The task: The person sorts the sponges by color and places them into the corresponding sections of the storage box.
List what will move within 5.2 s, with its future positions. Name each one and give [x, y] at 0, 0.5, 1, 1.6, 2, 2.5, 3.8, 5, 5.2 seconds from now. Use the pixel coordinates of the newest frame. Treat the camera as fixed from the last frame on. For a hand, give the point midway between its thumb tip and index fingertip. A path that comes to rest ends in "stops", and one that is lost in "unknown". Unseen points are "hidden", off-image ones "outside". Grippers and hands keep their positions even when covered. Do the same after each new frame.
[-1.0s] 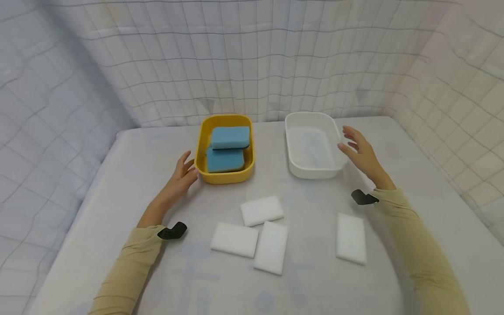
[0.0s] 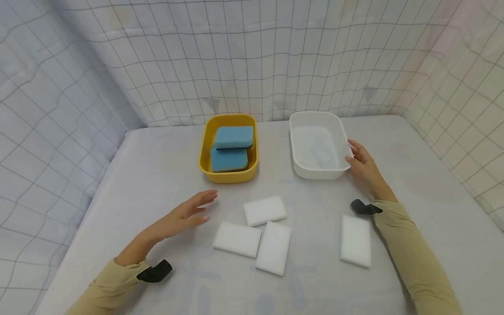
white sponge: [237, 240] [237, 240] [237, 240] [238, 241] [235, 240] [238, 226] [271, 191] [295, 165] [299, 164]
left hand: [205, 204] [219, 230] [218, 240] [218, 239] [215, 236] [219, 225] [252, 193] [275, 169] [279, 167]

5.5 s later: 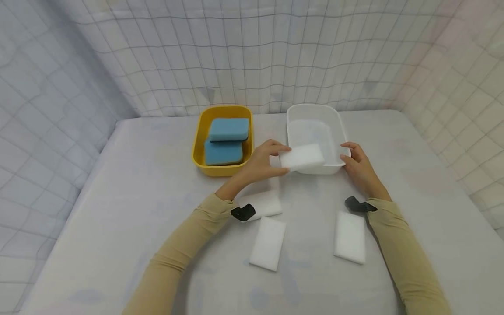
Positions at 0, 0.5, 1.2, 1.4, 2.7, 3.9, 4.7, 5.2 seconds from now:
white sponge: [302, 157] [310, 151] [314, 155] [312, 156] stops
left hand: [281, 160] [290, 154] [298, 153] [300, 152] [270, 177] [246, 204] [240, 216] [241, 215]

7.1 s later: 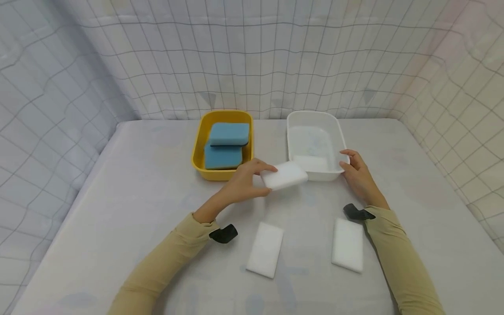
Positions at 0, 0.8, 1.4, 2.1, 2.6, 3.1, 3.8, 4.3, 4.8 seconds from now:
white sponge: [284, 176] [297, 164] [304, 158] [315, 155] [317, 159] [311, 160] stops
left hand: [265, 181] [278, 169] [285, 163] [299, 159] [303, 160] [301, 158] [292, 164] [277, 173] [265, 190]

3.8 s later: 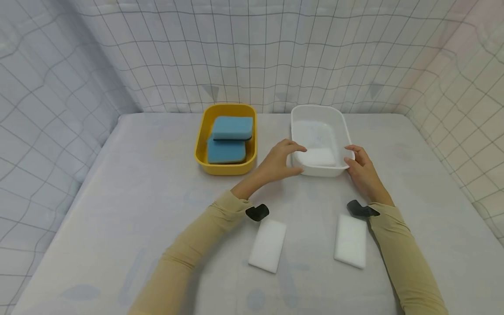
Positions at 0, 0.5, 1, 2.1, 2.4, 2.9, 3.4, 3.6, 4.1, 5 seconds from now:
left hand: [296, 160] [281, 169] [269, 186] [260, 225] [259, 233] [255, 244] [254, 251] [254, 251] [255, 251] [259, 243]

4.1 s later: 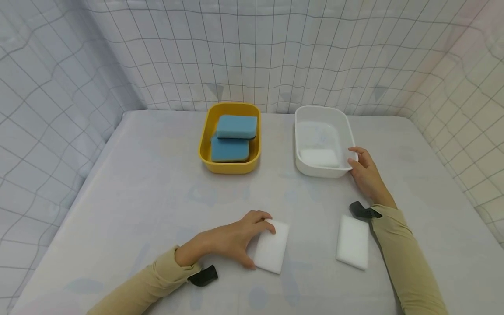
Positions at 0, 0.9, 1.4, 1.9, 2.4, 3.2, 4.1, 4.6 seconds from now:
white sponge: [272, 246] [275, 239] [281, 222] [294, 199] [304, 181] [308, 154] [316, 144] [313, 139]
left hand: [257, 249] [262, 242] [266, 225] [279, 203] [289, 184] [295, 157] [304, 145] [301, 138]

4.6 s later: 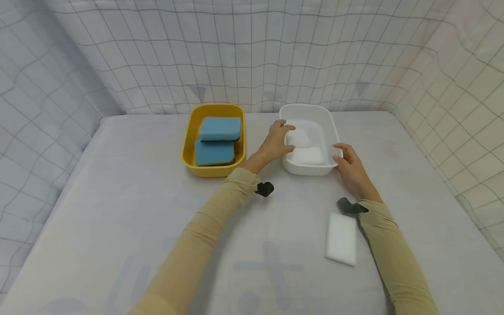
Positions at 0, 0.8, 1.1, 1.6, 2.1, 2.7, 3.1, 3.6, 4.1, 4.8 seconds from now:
left hand: [286, 138] [283, 139] [282, 144] [281, 149] [285, 158] [292, 172] [305, 194] [314, 217] [321, 230] [321, 245]

